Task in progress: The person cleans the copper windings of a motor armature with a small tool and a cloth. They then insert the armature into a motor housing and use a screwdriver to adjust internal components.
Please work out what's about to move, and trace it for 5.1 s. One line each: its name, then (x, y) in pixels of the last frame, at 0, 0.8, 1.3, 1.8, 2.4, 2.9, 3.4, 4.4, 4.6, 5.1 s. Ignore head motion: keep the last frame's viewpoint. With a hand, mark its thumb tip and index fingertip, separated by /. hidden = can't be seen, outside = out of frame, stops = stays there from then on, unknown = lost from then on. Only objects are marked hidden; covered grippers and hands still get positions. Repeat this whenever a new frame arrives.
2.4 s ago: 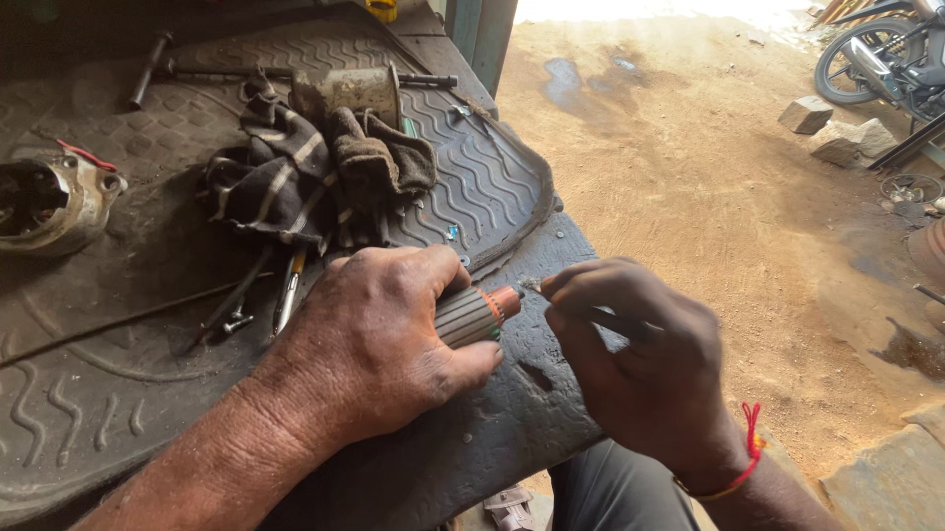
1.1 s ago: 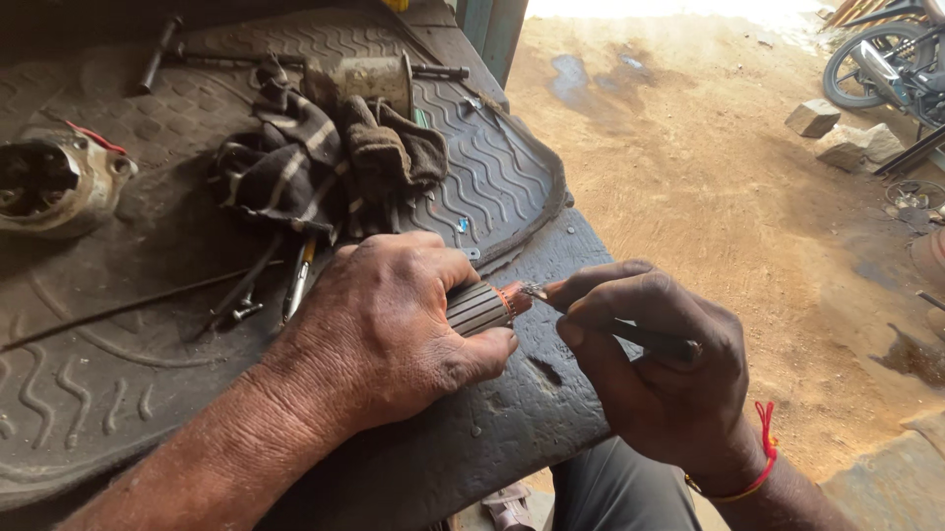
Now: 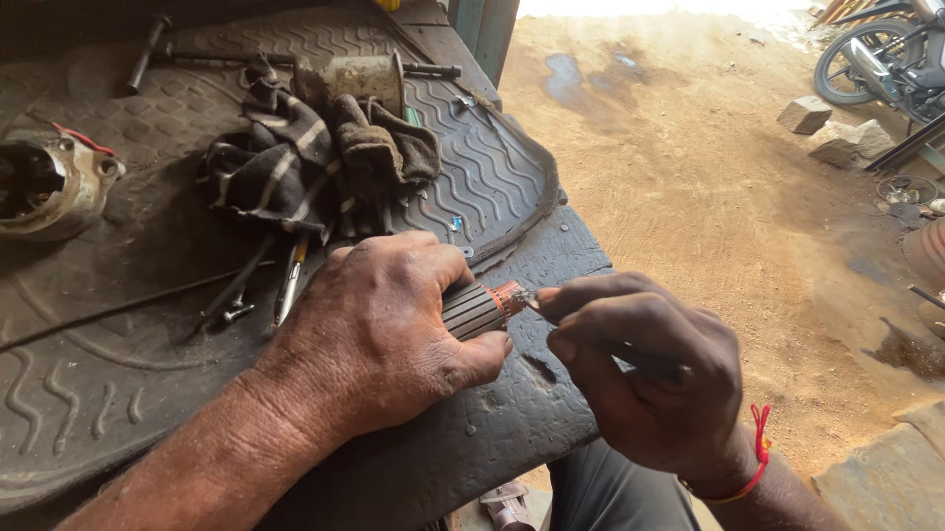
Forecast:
thin dark scraping blade: (614, 345) (618, 343) (623, 328) (613, 346) (621, 328) (619, 327) (625, 331) (626, 327) (626, 330) (607, 331)
left hand: (504, 343)/(445, 314) (497, 357)/(447, 316) (496, 352)/(441, 311) (499, 352)/(442, 311) (520, 349)/(447, 335) (505, 348)/(433, 338) (499, 351)/(436, 328) (509, 342)/(453, 285) (506, 378)/(447, 311) (499, 360)/(439, 338)
right hand: (563, 336)/(574, 325) (565, 338)/(581, 325) (570, 326)/(585, 314) (557, 336)/(574, 325) (566, 323)/(578, 315) (567, 320)/(579, 312) (567, 326)/(582, 315) (575, 320)/(589, 309) (575, 324)/(589, 313) (561, 323)/(574, 319)

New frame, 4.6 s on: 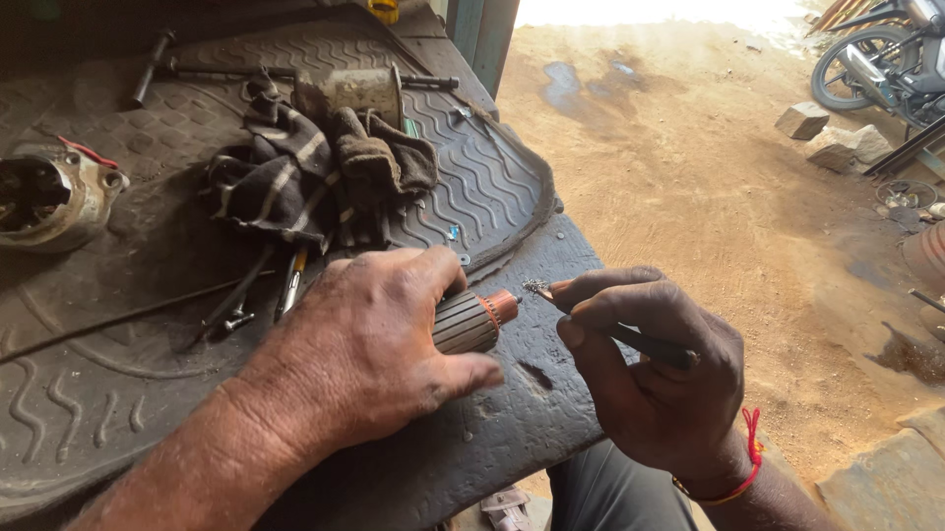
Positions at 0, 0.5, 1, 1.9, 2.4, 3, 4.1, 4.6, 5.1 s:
thin dark scraping blade: (619, 330) (601, 331) (616, 328) (619, 347) (627, 320) (609, 353) (611, 336) (619, 356) (607, 353)
left hand: (501, 378)/(444, 312) (495, 360)/(436, 339) (495, 366)/(446, 322) (495, 364)/(434, 335) (501, 351)/(448, 285) (506, 375)/(453, 324) (516, 363)/(449, 318) (510, 361)/(438, 338) (505, 357)/(445, 330)
right hand: (569, 325)/(583, 313) (556, 324)/(568, 320) (565, 319)/(579, 307) (562, 334)/(579, 325) (579, 309)/(594, 300) (553, 348)/(574, 335) (562, 331)/(572, 316) (560, 347)/(578, 334) (554, 345)/(568, 334)

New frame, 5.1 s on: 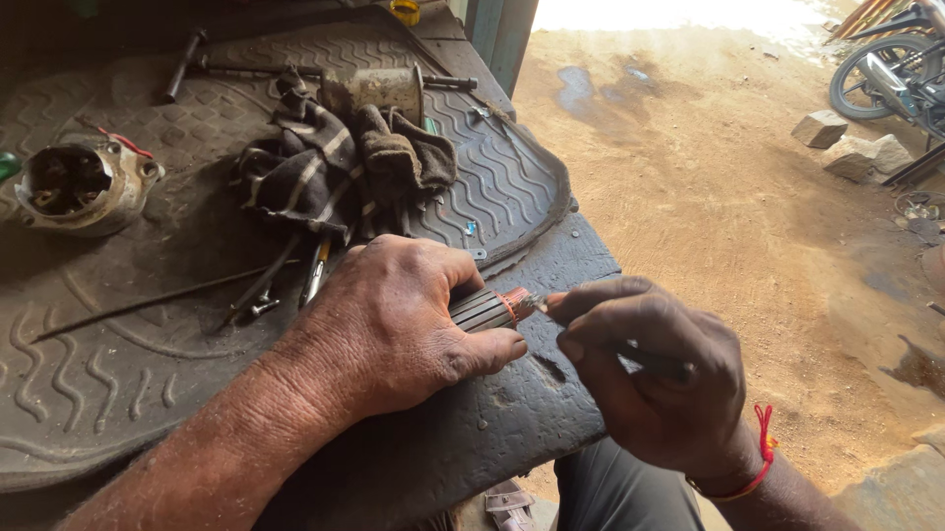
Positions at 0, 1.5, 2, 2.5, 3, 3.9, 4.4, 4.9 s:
motor armature with copper end: (481, 311) (480, 308) (486, 318) (485, 314) (484, 313) (484, 320) (498, 322) (497, 319)
thin dark scraping blade: (623, 347) (633, 313) (623, 350) (624, 351) (625, 338) (635, 330) (635, 346) (644, 326)
right hand: (570, 338)/(585, 327) (587, 308)/(603, 298) (567, 342)/(589, 327) (572, 341)/(584, 330) (572, 330)/(588, 318) (589, 321)/(605, 313) (579, 337)/(600, 323) (595, 310)/(609, 301)

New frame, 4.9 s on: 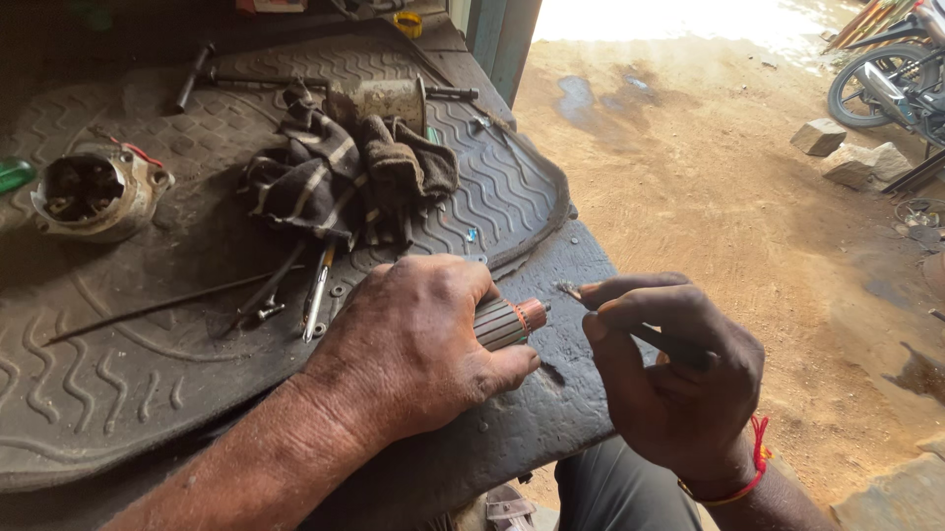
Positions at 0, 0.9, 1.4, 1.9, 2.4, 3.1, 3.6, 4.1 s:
thin dark scraping blade: (641, 330) (628, 364) (629, 349) (616, 330) (631, 352) (628, 351) (618, 352) (619, 343)
left hand: (534, 355)/(465, 329) (544, 352)/(473, 315) (533, 345)/(464, 317) (531, 349)/(464, 321) (515, 360)/(465, 304) (518, 358)/(456, 321) (527, 360)/(469, 311) (518, 362)/(462, 309)
right hand: (594, 316)/(606, 307) (580, 346)/(592, 342) (578, 338)/(595, 333) (573, 325)/(585, 321) (579, 342)/(598, 329) (571, 337)/(590, 328) (567, 337)/(582, 328) (573, 332)/(586, 323)

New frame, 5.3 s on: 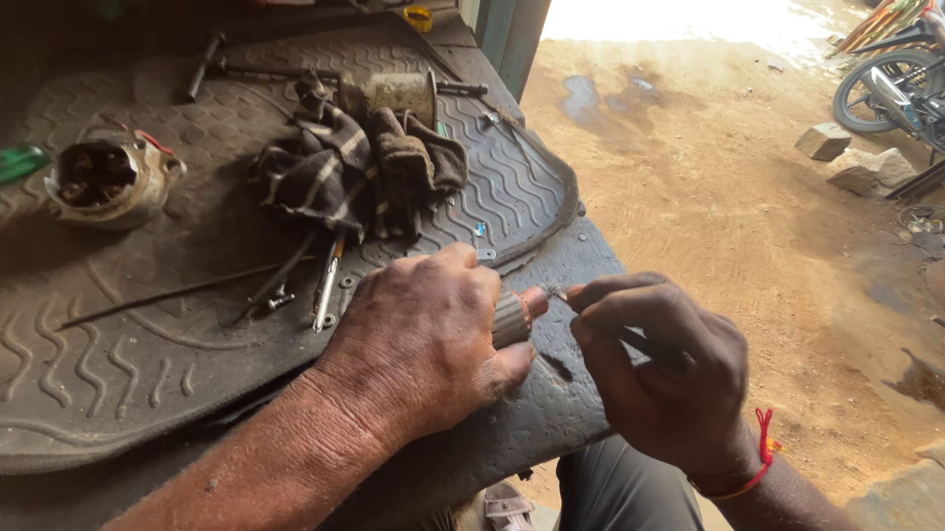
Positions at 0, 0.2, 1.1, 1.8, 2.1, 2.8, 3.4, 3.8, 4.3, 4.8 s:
motor armature with copper end: (506, 317) (497, 312) (493, 313) (495, 311) (493, 312) (491, 314) (487, 313) (490, 313) stops
thin dark scraping blade: (623, 333) (635, 336) (612, 339) (617, 343) (623, 351) (634, 346) (642, 326) (616, 349) (616, 349) (614, 340)
left hand: (528, 350)/(473, 310) (525, 346)/(467, 288) (527, 340)/(466, 306) (522, 344)/(467, 305) (527, 341)/(465, 305) (538, 342)/(464, 318) (516, 362)/(465, 298) stops
right hand: (579, 323)/(594, 315) (584, 324)/(603, 311) (570, 324)/(580, 315) (567, 332)/(581, 321) (575, 333)/(589, 320) (581, 333)/(597, 325) (592, 314)/(607, 306) (564, 342)/(583, 328) (564, 336)/(578, 324) (563, 332)/(580, 320)

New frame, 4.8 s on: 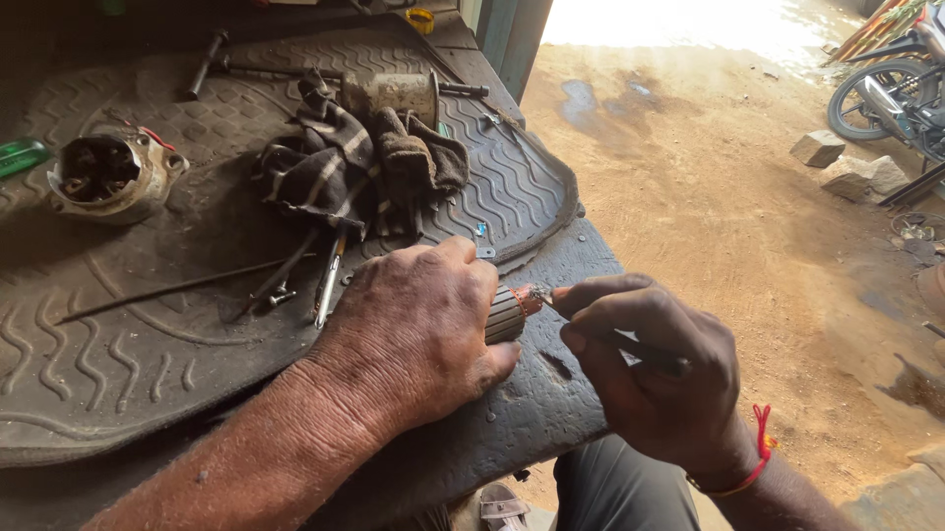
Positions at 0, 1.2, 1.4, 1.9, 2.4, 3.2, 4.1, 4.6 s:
motor armature with copper end: (502, 314) (506, 319) (510, 333) (502, 314) (501, 320) (327, 143) (259, 116) (352, 186)
thin dark scraping blade: (619, 339) (627, 345) (640, 325) (627, 347) (623, 326) hidden (375, 331) (375, 331)
dark striped cloth rag: (360, 170) (360, 170) (360, 170) (360, 170) (360, 170) (360, 170) (350, 146) (465, 93)
left hand: (519, 356)/(469, 303) (529, 360)/(474, 303) (540, 367)/(486, 328) (547, 352)/(473, 319) (539, 355)/(469, 317) (375, 123)/(361, 132) (294, 99)/(279, 127) (399, 218)/(364, 170)
right hand: (567, 331)/(585, 318) (577, 336)/(588, 322) (592, 318)/(605, 304) (582, 336)/(595, 324) (583, 320)/(593, 313) (443, 328)/(412, 321) (340, 137)/(360, 115) (450, 95)/(447, 72)

